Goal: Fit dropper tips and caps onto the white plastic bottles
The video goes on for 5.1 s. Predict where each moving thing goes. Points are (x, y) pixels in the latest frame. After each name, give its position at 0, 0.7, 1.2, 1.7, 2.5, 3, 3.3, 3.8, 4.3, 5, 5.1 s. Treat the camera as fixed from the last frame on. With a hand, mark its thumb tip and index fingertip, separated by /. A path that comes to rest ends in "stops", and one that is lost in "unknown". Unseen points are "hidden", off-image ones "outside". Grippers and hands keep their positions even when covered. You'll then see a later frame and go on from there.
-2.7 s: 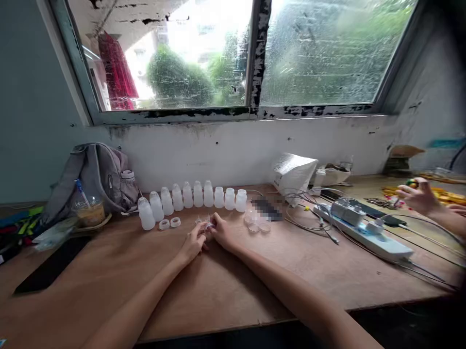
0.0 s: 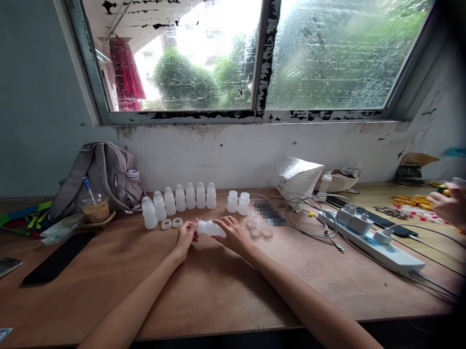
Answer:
white plastic bottle: (216, 230) (212, 232) (216, 232) (217, 230) (216, 231) (213, 233) (219, 237) (219, 241) (219, 241) (210, 238) (206, 236)
white collar ring with dropper tip: (201, 227) (198, 231) (201, 227) (202, 224) (202, 226) (202, 226) (204, 223) (204, 226) (204, 226) (200, 221) (197, 218)
left hand: (197, 221)/(198, 228) (195, 221)/(193, 235) (197, 220)/(198, 226) (198, 224)/(196, 214) (200, 223)/(201, 221) (201, 223)/(205, 222) (201, 222)/(207, 217) (202, 223)/(209, 227) (203, 223)/(209, 224) (204, 225)/(207, 222) (201, 224)/(203, 221)
right hand: (214, 236)/(212, 222) (214, 238)/(209, 226) (212, 239)/(211, 222) (212, 236)/(213, 224) (212, 236)/(213, 227) (210, 237)/(212, 230) (217, 225)/(209, 234) (216, 228)/(210, 238) (217, 226)/(209, 238) (218, 222)/(212, 230) (225, 216)/(226, 221)

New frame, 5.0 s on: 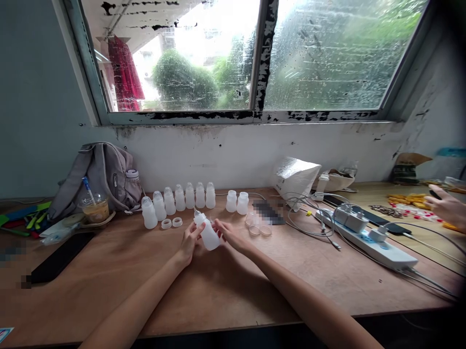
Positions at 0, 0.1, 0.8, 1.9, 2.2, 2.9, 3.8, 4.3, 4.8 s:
white plastic bottle: (209, 237) (205, 235) (204, 231) (206, 234) (210, 239) (213, 241) (223, 200) stops
white collar ring with dropper tip: (199, 220) (197, 217) (213, 225) (215, 227) (220, 234) (221, 235) (222, 190) stops
clear plastic cap: (251, 220) (251, 220) (236, 211) (219, 224) (223, 232) (224, 233) (222, 186) stops
left hand: (203, 224)/(206, 222) (200, 223)/(202, 220) (211, 233)/(206, 227) (214, 241)/(211, 228) (218, 249)/(216, 231) (221, 249)/(218, 233) (204, 236)/(203, 220) (186, 227)/(181, 217) (185, 226)/(184, 224)
right hand: (217, 221)/(211, 229) (224, 215)/(225, 220) (240, 204)/(238, 205) (224, 218)/(225, 222) (221, 220)/(224, 232) (224, 219)/(224, 230) (220, 191)/(221, 183) (219, 190)/(222, 183) (213, 212)/(213, 211)

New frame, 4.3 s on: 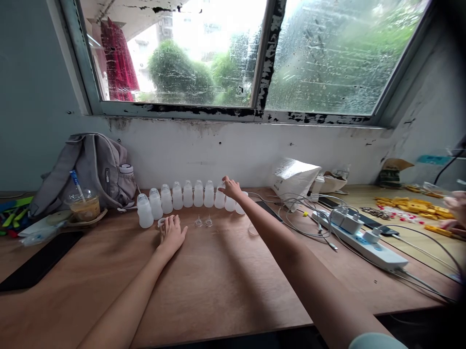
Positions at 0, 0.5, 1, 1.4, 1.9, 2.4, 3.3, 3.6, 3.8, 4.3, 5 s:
white collar ring: (175, 222) (174, 223) (198, 223) (207, 237) (207, 239) (211, 238) (215, 234) (216, 234) (221, 232) (209, 228) (205, 227)
clear dropper tip: (209, 223) (209, 223) (205, 235) (205, 238) (206, 239) (208, 235) (210, 231) (211, 231) (214, 230) (203, 227) (199, 225)
left hand: (185, 227)/(179, 217) (184, 226)/(183, 224) (197, 227)/(196, 215) (207, 244)/(206, 231) (209, 246)/(208, 234) (207, 232)/(207, 235) (209, 229)/(212, 231) (208, 228)/(212, 231) (211, 229)/(208, 226) (204, 226)/(204, 226) (201, 223)/(200, 226)
right hand: (219, 189)/(222, 182) (213, 212)/(213, 211) (208, 235)/(206, 231) (214, 232)/(210, 229) (214, 233)/(211, 232) (214, 239)/(211, 234) (216, 231)/(214, 225) (219, 231)/(216, 227) (220, 228)/(218, 225) (222, 234)/(214, 216) (231, 201)/(230, 200)

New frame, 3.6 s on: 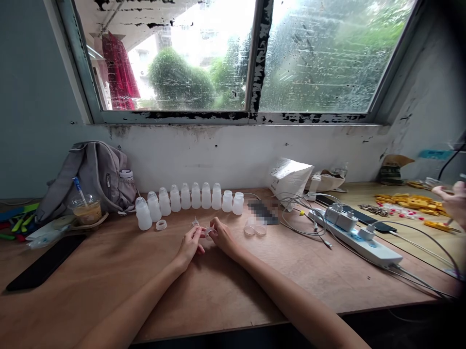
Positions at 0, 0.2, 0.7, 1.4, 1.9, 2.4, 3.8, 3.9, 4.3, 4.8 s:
white plastic bottle: (227, 202) (227, 202) (227, 202) (225, 204) (221, 226) (215, 233) (215, 236) (215, 235) (215, 235) (221, 244)
white collar ring: (209, 233) (213, 231) (202, 228) (199, 226) (203, 236) (201, 229) (202, 232) (202, 230) (203, 230) (206, 232)
clear dropper tip: (205, 231) (208, 230) (198, 227) (194, 225) (198, 232) (196, 226) (197, 230) stops
left hand: (202, 228)/(206, 231) (205, 228)/(203, 226) (199, 226)/(200, 227) (195, 223)/(195, 226) (201, 228)/(200, 239) (197, 224)/(197, 230) (199, 227)/(199, 224) (200, 229)/(198, 223) (203, 229)/(206, 228) (204, 231)/(207, 228)
right hand: (214, 230)/(211, 227) (215, 228)/(213, 225) (216, 234)/(208, 217) (226, 202)/(225, 201) (218, 226)/(222, 209) (212, 242)/(209, 221) (213, 245)/(208, 225) (213, 246)/(209, 225) (210, 244)/(208, 223) (216, 239)/(208, 240)

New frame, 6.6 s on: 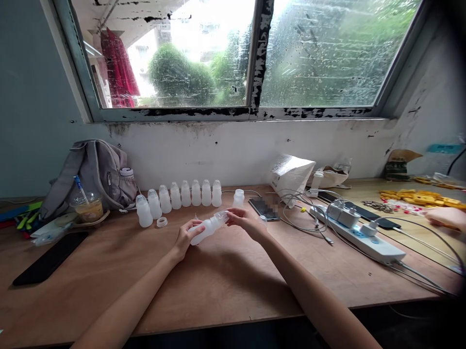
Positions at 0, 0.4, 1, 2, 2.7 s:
white plastic bottle: (201, 233) (201, 232) (200, 236) (209, 225) (226, 198)
white collar ring: (216, 221) (216, 222) (212, 230) (218, 214) (227, 188)
clear dropper tip: (221, 217) (222, 218) (218, 227) (222, 209) (228, 184)
clear plastic cap: (223, 216) (223, 218) (218, 227) (221, 209) (227, 184)
left hand: (204, 226)/(204, 224) (204, 226)/(204, 224) (192, 227)/(199, 230) (203, 230)/(200, 218) (187, 228)/(182, 218)
right hand: (230, 214)/(224, 213) (229, 214)/(224, 217) (224, 223)/(223, 225) (223, 209)/(221, 202) (225, 187)/(228, 183)

